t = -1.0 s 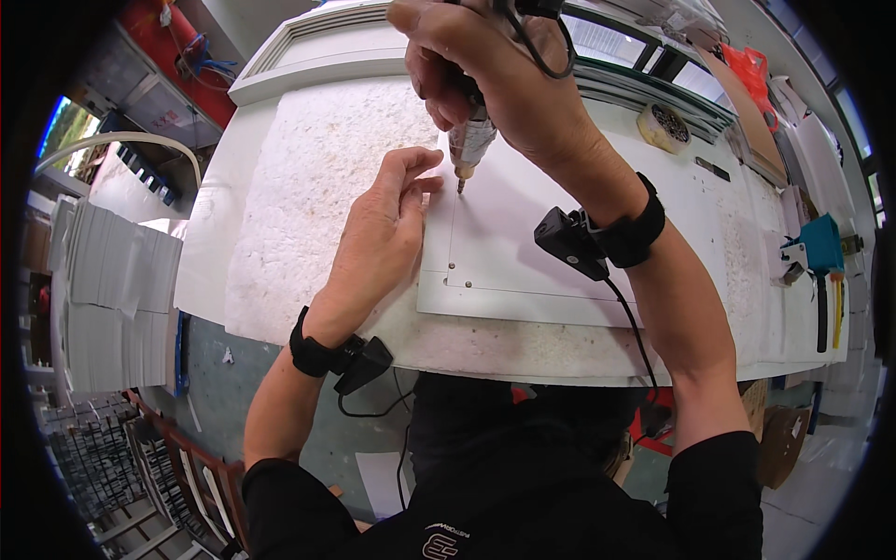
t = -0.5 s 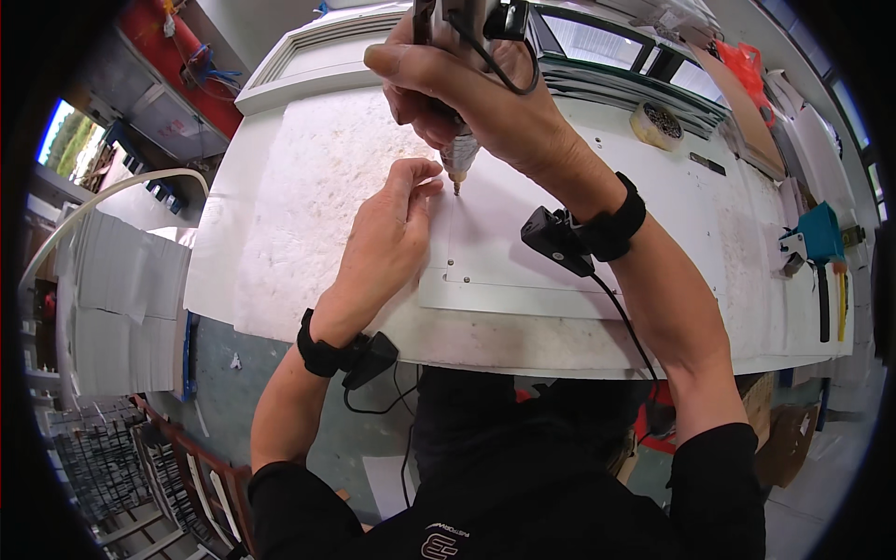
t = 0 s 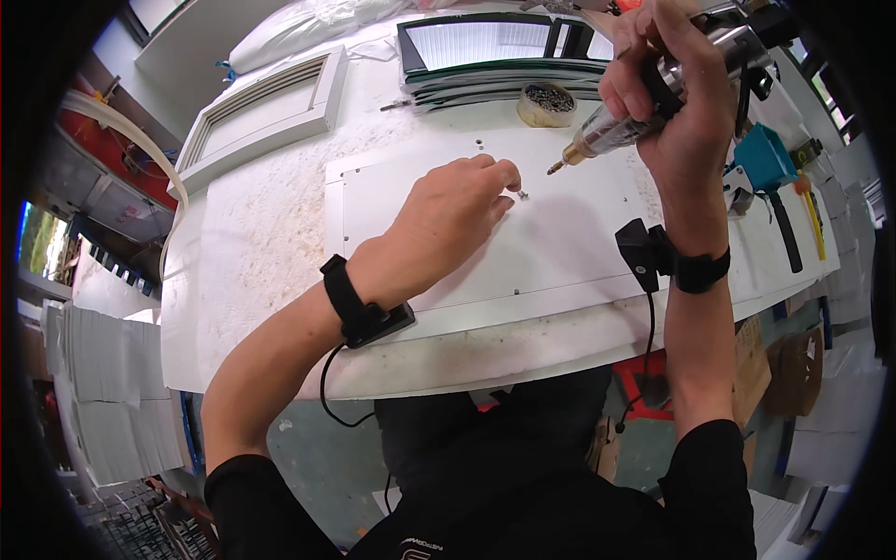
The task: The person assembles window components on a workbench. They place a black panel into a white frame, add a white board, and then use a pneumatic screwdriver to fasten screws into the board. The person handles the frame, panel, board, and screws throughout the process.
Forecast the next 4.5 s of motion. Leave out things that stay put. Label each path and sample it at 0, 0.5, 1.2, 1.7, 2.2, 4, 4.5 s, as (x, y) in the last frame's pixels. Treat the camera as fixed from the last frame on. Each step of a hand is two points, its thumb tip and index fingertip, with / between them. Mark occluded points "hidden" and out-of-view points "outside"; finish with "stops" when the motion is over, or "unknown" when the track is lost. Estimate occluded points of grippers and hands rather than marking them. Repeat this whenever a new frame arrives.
pneumatic screwdriver: (665, 95) (707, 136) (645, 147) (591, 132) (563, 128) (299, 121) (120, 199)
small metal screw: (522, 195) (486, 214) (434, 243) (434, 252) (432, 253) (340, 186) (340, 194)
left hand: (505, 205)/(504, 190) (513, 198)/(505, 192) (432, 244)/(429, 236) (416, 259)/(415, 240) (408, 255)/(409, 238) (317, 185)/(331, 165) (336, 294)/(322, 257)
right hand: (677, 5)/(643, 42) (726, 80)/(691, 92) (710, 68)/(648, 74) (665, 35)/(605, 50) (633, 24)/(573, 41) (234, 98)/(257, 118) (136, 259)/(154, 222)

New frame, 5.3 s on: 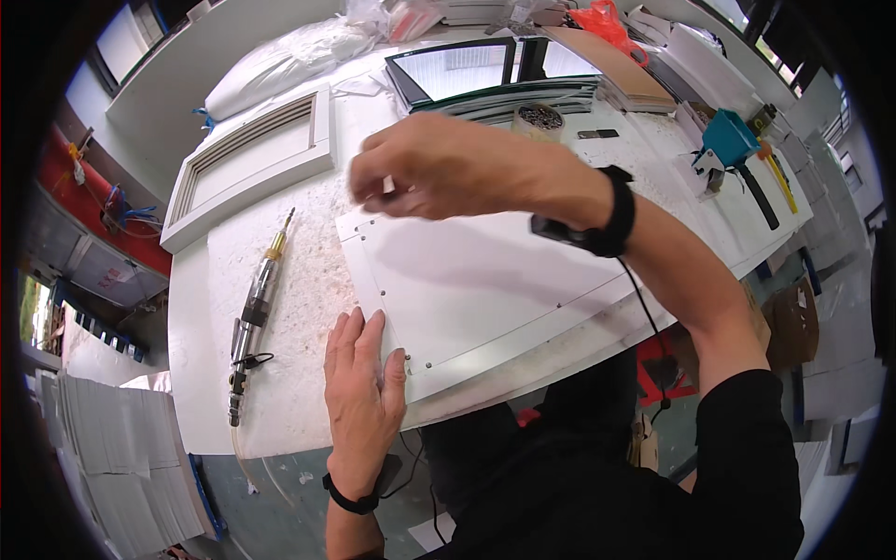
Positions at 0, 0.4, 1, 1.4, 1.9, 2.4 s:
white board in white frame: (497, 266) (497, 266) (497, 266) (497, 266) (524, 297) (573, 321)
small metal screw: (363, 238) (363, 238) (363, 238) (363, 238) (385, 261) (461, 250)
left hand: (397, 354)/(375, 318) (400, 358)/(384, 317) (397, 353)/(383, 318) (411, 356)/(384, 313) (400, 378)/(381, 331) (459, 366)/(435, 312)
right hand: (379, 210)/(370, 200) (556, 232)/(551, 218) (561, 118)/(567, 114) (632, 211)/(638, 200) (665, 329)/(678, 298) (698, 355)/(679, 340)

